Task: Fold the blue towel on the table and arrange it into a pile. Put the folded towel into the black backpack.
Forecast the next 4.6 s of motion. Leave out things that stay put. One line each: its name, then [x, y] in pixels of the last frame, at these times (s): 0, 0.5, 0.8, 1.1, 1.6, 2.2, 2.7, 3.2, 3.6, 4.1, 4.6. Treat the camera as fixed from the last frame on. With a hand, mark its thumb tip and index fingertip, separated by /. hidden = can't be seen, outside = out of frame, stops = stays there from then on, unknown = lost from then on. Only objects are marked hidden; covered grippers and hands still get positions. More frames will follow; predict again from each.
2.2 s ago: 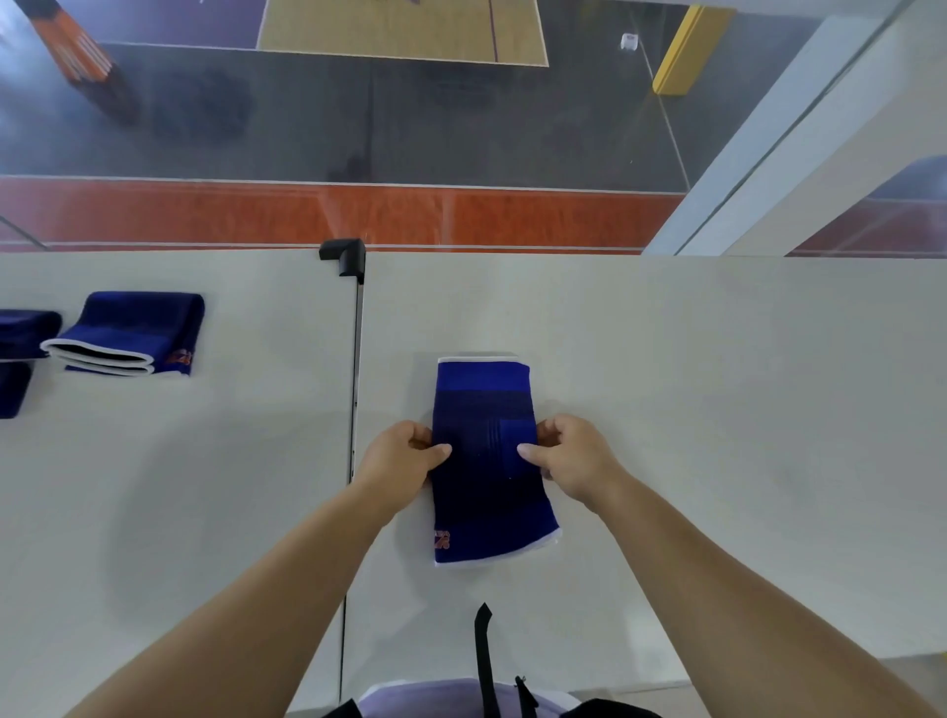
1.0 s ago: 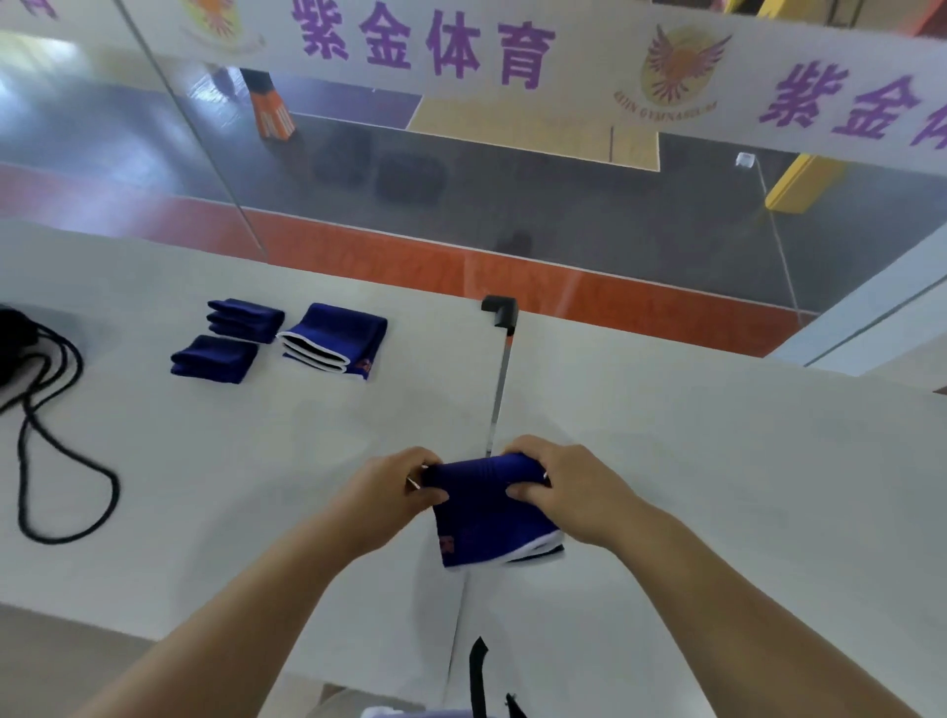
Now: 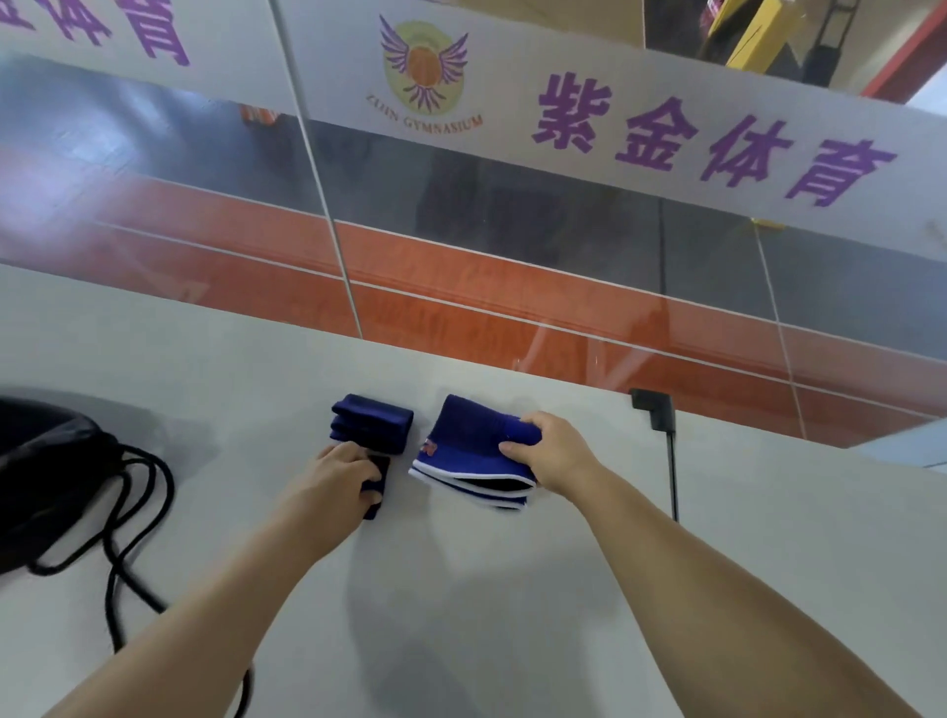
blue towel with white trim: [476, 444] [475, 446] [480, 465] [493, 503] [469, 676] outside outside outside outside outside outside
blue towel with white trim: [476, 490] [476, 490] [485, 517] [502, 456] [439, 654] outside outside outside outside outside outside
black drawstring backpack: [47, 477] [47, 477] [47, 477] [47, 477] [47, 477] [47, 477] [47, 477] [47, 477] outside outside outside
left hand: [374, 486]/[378, 474] [367, 509]/[370, 508] [371, 498]/[370, 511] [375, 493]/[380, 483] [271, 711]/[273, 671] outside outside outside outside outside outside
right hand: [503, 443]/[512, 437] [498, 451]/[515, 425] [506, 470]/[522, 458] [525, 491]/[523, 466] [491, 665]/[469, 637] outside outside outside outside outside outside

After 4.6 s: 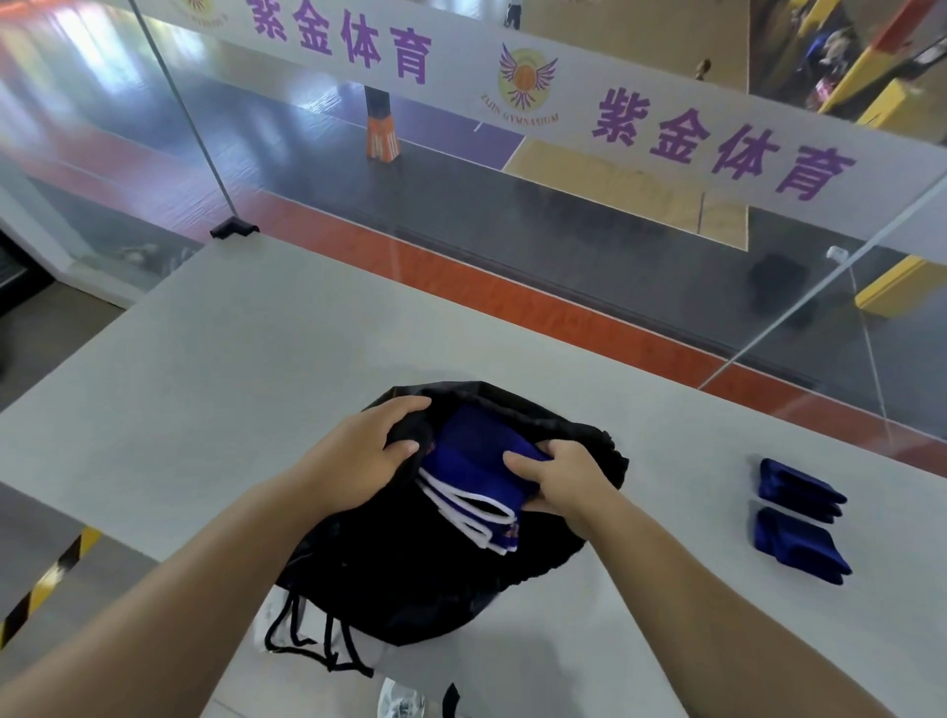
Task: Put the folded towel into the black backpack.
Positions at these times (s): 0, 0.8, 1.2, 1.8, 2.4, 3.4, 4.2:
blue towel with white trim: [473, 465] [441, 486] stops
small dark blue folded cloth: [800, 546] [800, 546] [800, 546] [800, 546] [813, 582] [858, 619] [860, 628]
small dark blue folded cloth: [800, 490] [800, 490] [800, 490] [800, 490] [800, 490] [808, 514] [820, 566]
black drawstring backpack: [436, 526] [438, 520] [409, 474] stops
left hand: [412, 437]/[431, 392] [454, 450]/[458, 426] [602, 523]/[596, 509] [747, 559]/[729, 549] [806, 489]/[784, 481] [803, 527]/[806, 515] [799, 565]/[829, 561]
right hand: [502, 460]/[505, 460] [549, 531]/[555, 495] [745, 612]/[750, 560] [875, 563]/[869, 542] [845, 598]/[850, 588] [901, 630]/[906, 624] [910, 626]/[916, 621]

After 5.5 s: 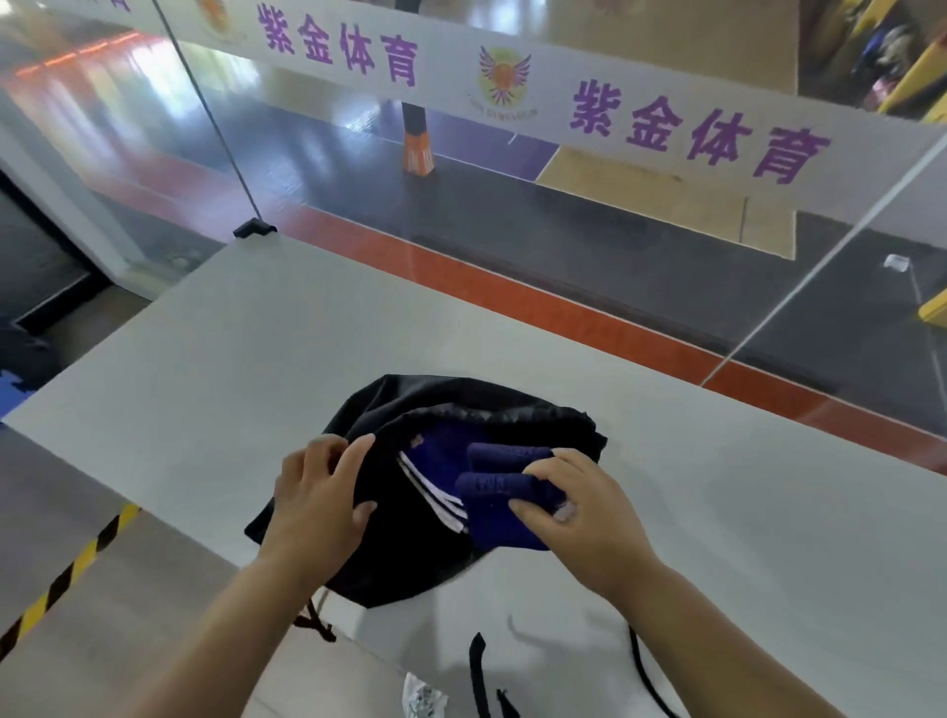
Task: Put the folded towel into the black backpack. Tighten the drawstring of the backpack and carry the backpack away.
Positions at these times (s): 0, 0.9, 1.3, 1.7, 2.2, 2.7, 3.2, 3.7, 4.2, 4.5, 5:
small dark blue folded cloth: [506, 506] [379, 436] [413, 476] [449, 490] [449, 490] [449, 490] hidden hidden hidden hidden hidden
small dark blue folded cloth: [509, 459] [369, 413] [398, 446] [437, 471] [437, 471] [437, 471] hidden hidden hidden hidden hidden
black drawstring backpack: [422, 489] [415, 474] [412, 471] [414, 460] [404, 462] [432, 456] [473, 359] [504, 383] [527, 403] [524, 406] [493, 398]
left hand: [370, 507]/[365, 439] [303, 399]/[301, 408] [315, 422]/[309, 432] [335, 465]/[327, 479] [324, 534]/[292, 501] [304, 471]/[291, 481] [223, 172]/[187, 232] [359, 267]/[337, 234] [638, 312]/[612, 193] [684, 297]/[662, 273] [524, 281]/[515, 288]
right hand: [514, 500]/[517, 490] [374, 468]/[364, 435] [415, 477]/[409, 468] [512, 478]/[537, 427] [541, 490]/[543, 476] [551, 452]/[590, 461] [681, 127]/[744, 218] [725, 290]/[744, 284] [649, 175]/[646, 264] [682, 158]/[677, 247] [844, 275]/[826, 324]

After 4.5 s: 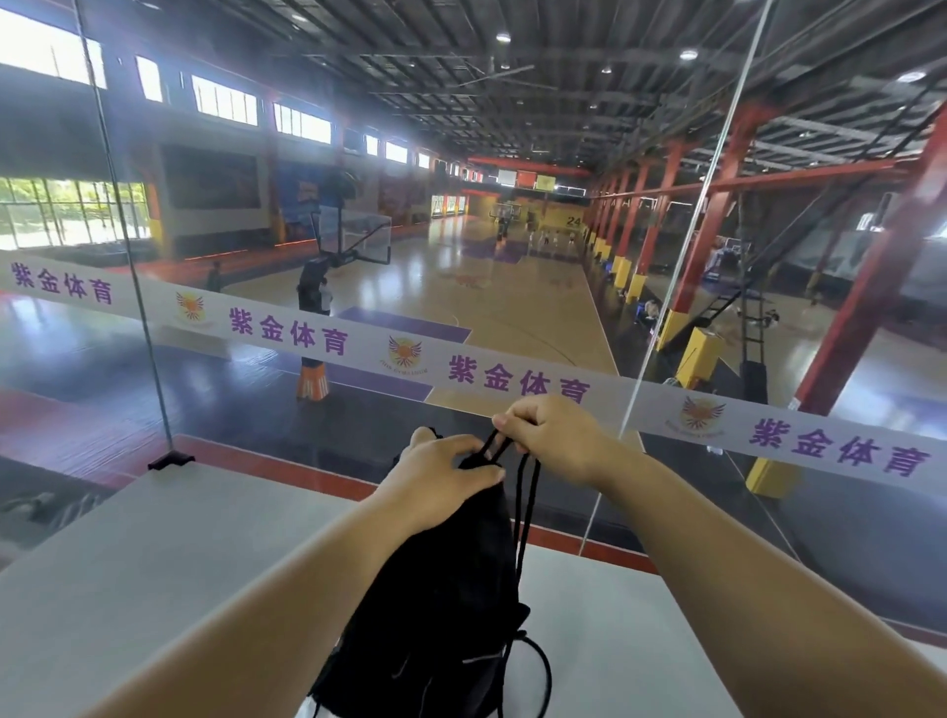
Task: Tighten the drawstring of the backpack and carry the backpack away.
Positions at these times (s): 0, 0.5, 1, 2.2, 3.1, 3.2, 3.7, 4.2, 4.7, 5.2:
black drawstring backpack: [436, 592] [413, 594] [433, 606] [446, 617] [440, 630] [441, 630] [453, 623] [463, 616] [473, 622] [478, 592]
left hand: [507, 469]/[499, 460] [430, 473]/[425, 478] [473, 479]/[465, 484] [419, 463]/[422, 484] [415, 493]/[421, 509] [428, 485]/[418, 511] [386, 482]/[370, 507] [462, 514]/[461, 502] [459, 492]/[467, 499] [438, 459]/[430, 477]
right hand: [492, 411]/[500, 447] [583, 454]/[587, 480] [484, 483]/[482, 496] [416, 495]/[417, 474] [437, 505]/[434, 492] [442, 503]/[439, 492] [477, 516]/[477, 505] [577, 474]/[567, 475] [533, 531]/[557, 533] [550, 457]/[606, 501]

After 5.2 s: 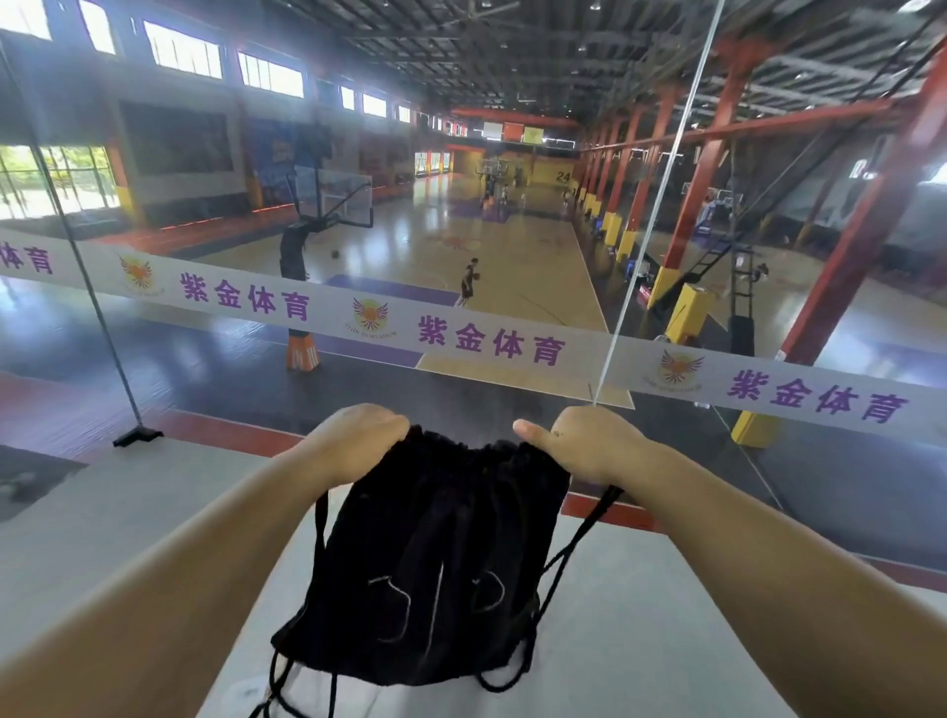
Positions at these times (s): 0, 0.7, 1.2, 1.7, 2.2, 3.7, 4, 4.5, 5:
black drawstring backpack: [436, 560] [484, 563] [490, 557] [504, 543] [520, 552] hidden hidden hidden hidden
left hand: [395, 425]/[384, 445] [395, 394]/[362, 429] [475, 484]/[464, 432] [473, 447]/[457, 465] [460, 396]/[426, 419] unknown
right hand: [512, 418]/[572, 461] [615, 398]/[646, 443] [566, 503]/[574, 462] [569, 451]/[576, 473] [617, 418]/[632, 459] unknown

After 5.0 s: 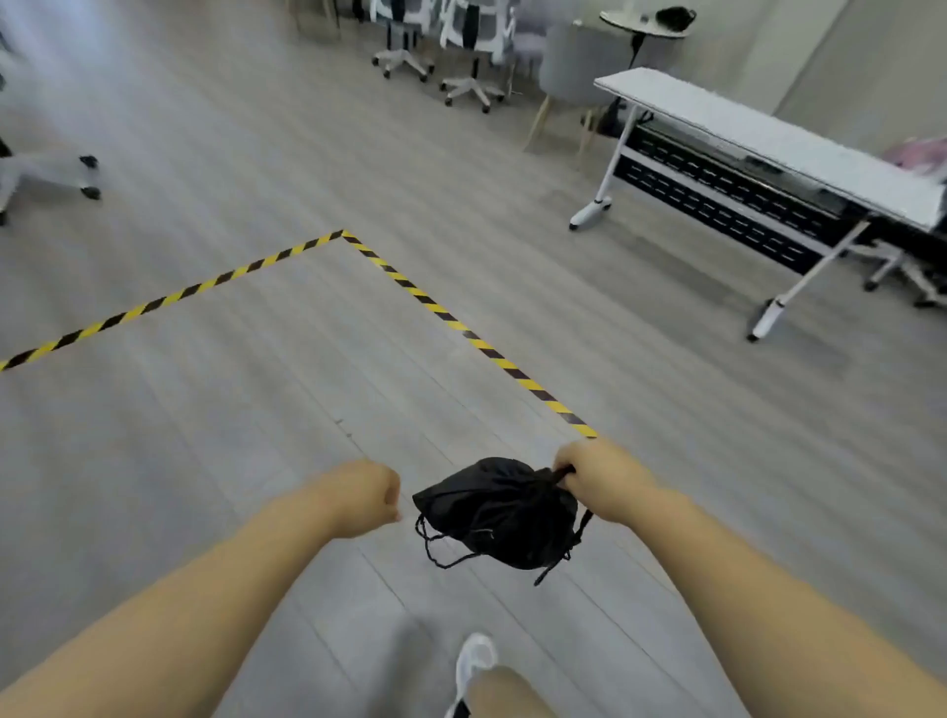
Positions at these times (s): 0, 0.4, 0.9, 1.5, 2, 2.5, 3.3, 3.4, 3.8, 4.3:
black drawstring backpack: [500, 512] [591, 418] [633, 289] [668, 182] [726, 112] [728, 71] [786, 5] [791, 3] outside [771, 22]
left hand: [400, 507]/[386, 507] [496, 349]/[484, 350] [568, 230]/[555, 234] [632, 155]/[622, 158] [681, 110]/[675, 111] [734, 76]/[743, 69] outside outside outside [773, 11]/[780, 4]
right hand: [575, 474]/[560, 483] [632, 363]/[617, 369] [684, 258]/[672, 263] [720, 160]/[707, 167] [762, 74]/[749, 74] [786, 27]/[778, 19] outside outside outside [787, 22]/[794, 19]

